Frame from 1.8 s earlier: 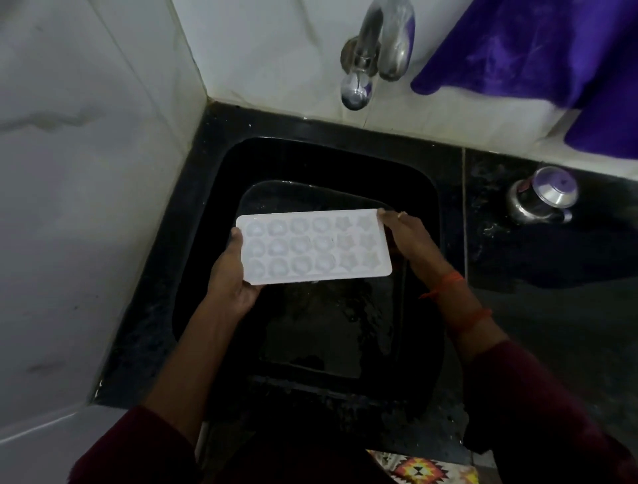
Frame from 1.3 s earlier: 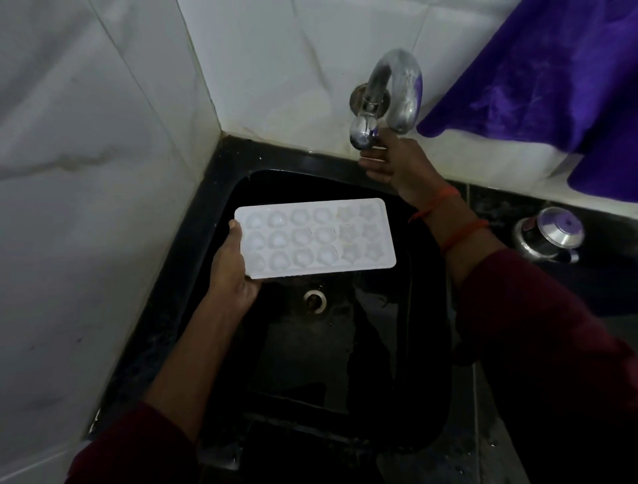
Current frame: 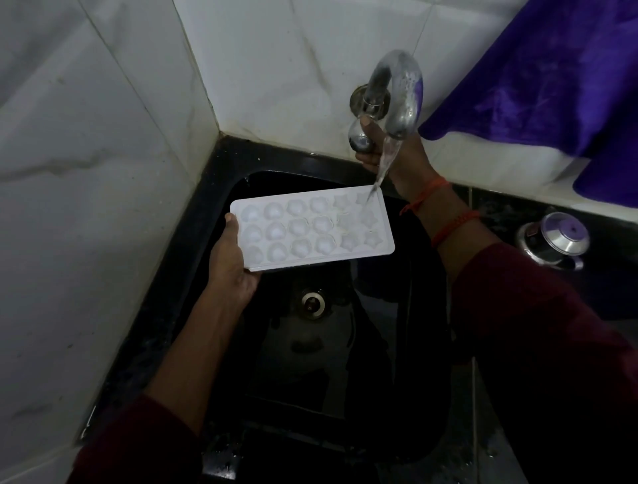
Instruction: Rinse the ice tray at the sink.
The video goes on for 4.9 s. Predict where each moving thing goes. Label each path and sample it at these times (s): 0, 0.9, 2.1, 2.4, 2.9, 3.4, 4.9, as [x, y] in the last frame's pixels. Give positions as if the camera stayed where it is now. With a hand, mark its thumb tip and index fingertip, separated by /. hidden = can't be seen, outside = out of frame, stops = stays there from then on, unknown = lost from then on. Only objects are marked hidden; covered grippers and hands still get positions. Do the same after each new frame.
white ice tray: [313, 228] [341, 239] [405, 241] [409, 243] [348, 245] [348, 251] [331, 251]
left hand: [232, 213]/[261, 217] [266, 229]/[295, 233] [327, 227]/[354, 233] [330, 225]/[357, 230] [285, 241]/[300, 241] [281, 236]/[311, 243] [261, 235]/[287, 244]
right hand: [358, 136]/[364, 146] [304, 257]/[310, 220] [354, 246]/[360, 210] [342, 265]/[347, 223] [387, 251]/[391, 232] [387, 225]/[400, 211] [371, 227]/[382, 205]

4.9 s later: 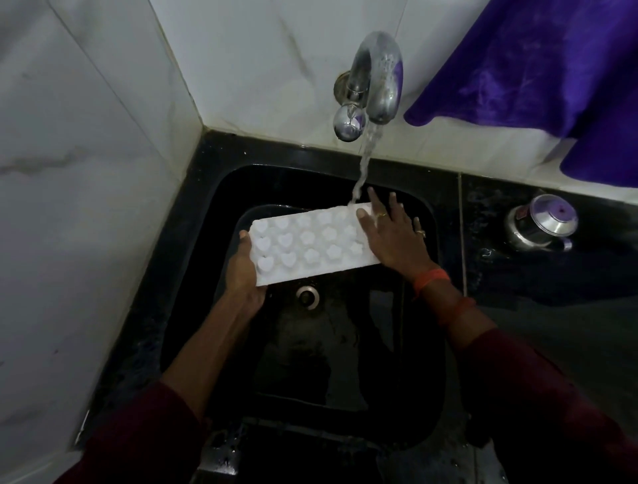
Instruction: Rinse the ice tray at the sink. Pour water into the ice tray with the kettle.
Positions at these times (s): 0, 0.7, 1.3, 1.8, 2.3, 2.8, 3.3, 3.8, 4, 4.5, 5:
white ice tray: [321, 242] [272, 246] [278, 261] [288, 264] [281, 264] [287, 302] [328, 344] [462, 366] [508, 363] [536, 340] [544, 343]
left hand: [249, 230]/[276, 238] [244, 226]/[250, 254] [264, 244]/[263, 262] [249, 244]/[260, 267] [193, 247]/[224, 268] [183, 265]/[211, 270] [252, 306]/[278, 318] [400, 318]/[403, 326] [435, 317]/[444, 324] [463, 320]/[461, 304] [469, 325]/[467, 315]
right hand: [360, 217]/[371, 194] [344, 119]/[345, 135] [360, 127]/[340, 137] [343, 238]/[324, 257] [372, 231]/[346, 239] [393, 276]/[371, 281] [416, 360]/[418, 336] [543, 401]/[550, 377] [595, 393]/[601, 371] [614, 361]/[613, 347] [591, 253]/[582, 257]

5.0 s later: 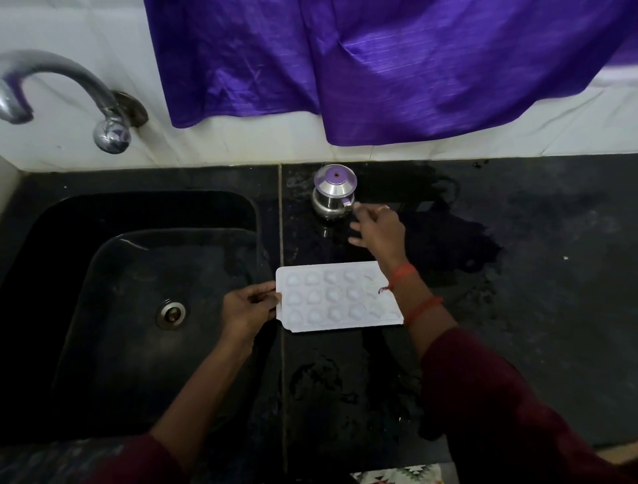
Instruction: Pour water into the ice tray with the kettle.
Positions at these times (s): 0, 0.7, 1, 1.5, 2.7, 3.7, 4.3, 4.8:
small steel kettle: [334, 192] [335, 195] [350, 200] [424, 234] [441, 272] [438, 277] [437, 277] [443, 287]
left hand: [277, 296]/[278, 287] [277, 304]/[277, 295] stops
right hand: [357, 205]/[355, 210] [345, 202]/[346, 211] [366, 204]/[368, 213] [456, 234]/[453, 247] [458, 264]/[470, 270] [446, 262]/[463, 263] [449, 268]/[465, 272] [452, 279]/[471, 279]

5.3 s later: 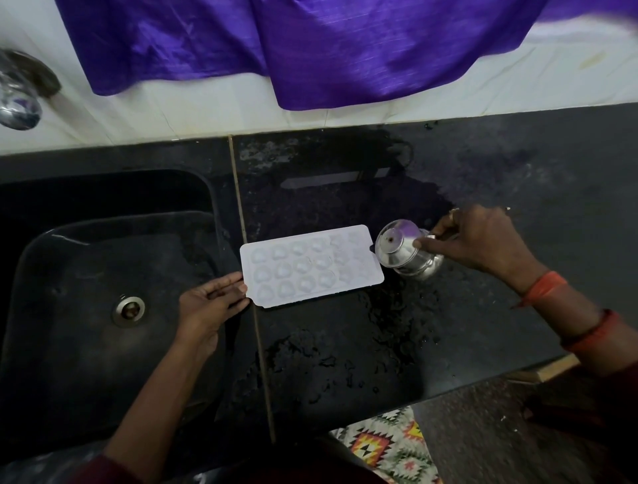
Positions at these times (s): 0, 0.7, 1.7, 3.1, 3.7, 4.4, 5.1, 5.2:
small steel kettle: [408, 248] [409, 249] [412, 267] [406, 258] [396, 259] [398, 261] [391, 244] [390, 243]
right hand: [414, 240]/[432, 237] [419, 242]/[434, 240] [421, 263]/[438, 260] [419, 255]/[434, 250] [403, 257]/[422, 248] [404, 257]/[421, 247] [400, 239]/[416, 234] [399, 237]/[414, 232]

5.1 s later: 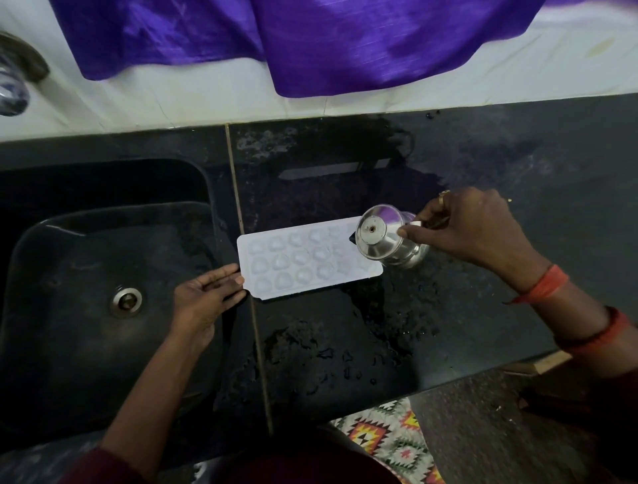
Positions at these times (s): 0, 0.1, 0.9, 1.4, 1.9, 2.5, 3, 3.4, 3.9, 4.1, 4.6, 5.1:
small steel kettle: [390, 236] [389, 234] [390, 231] [391, 229] [386, 217] [383, 213] [381, 214] [376, 210] [361, 209] stops
right hand: [399, 231]/[415, 225] [398, 228]/[414, 223] [396, 223]/[415, 217] [400, 222]/[417, 216] [396, 209]/[413, 204] [389, 205]/[408, 196] [389, 204]/[408, 196] [387, 201]/[404, 195] [369, 202]/[386, 192] stops

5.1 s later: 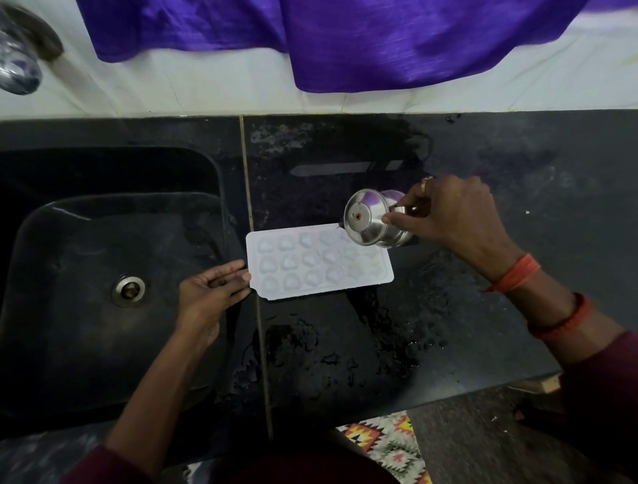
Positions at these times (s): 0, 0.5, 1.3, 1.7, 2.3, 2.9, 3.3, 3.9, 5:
small steel kettle: [378, 218] [379, 217] [378, 229] [381, 232] [382, 232] [383, 233] [384, 233] [382, 247] [383, 246]
right hand: [385, 210]/[402, 199] [387, 211]/[404, 200] [390, 228]/[402, 217] [391, 232]/[402, 220] [392, 234]/[403, 221] [391, 235]/[403, 222] [397, 232]/[411, 222] [394, 249]/[404, 235] [397, 248]/[402, 235]

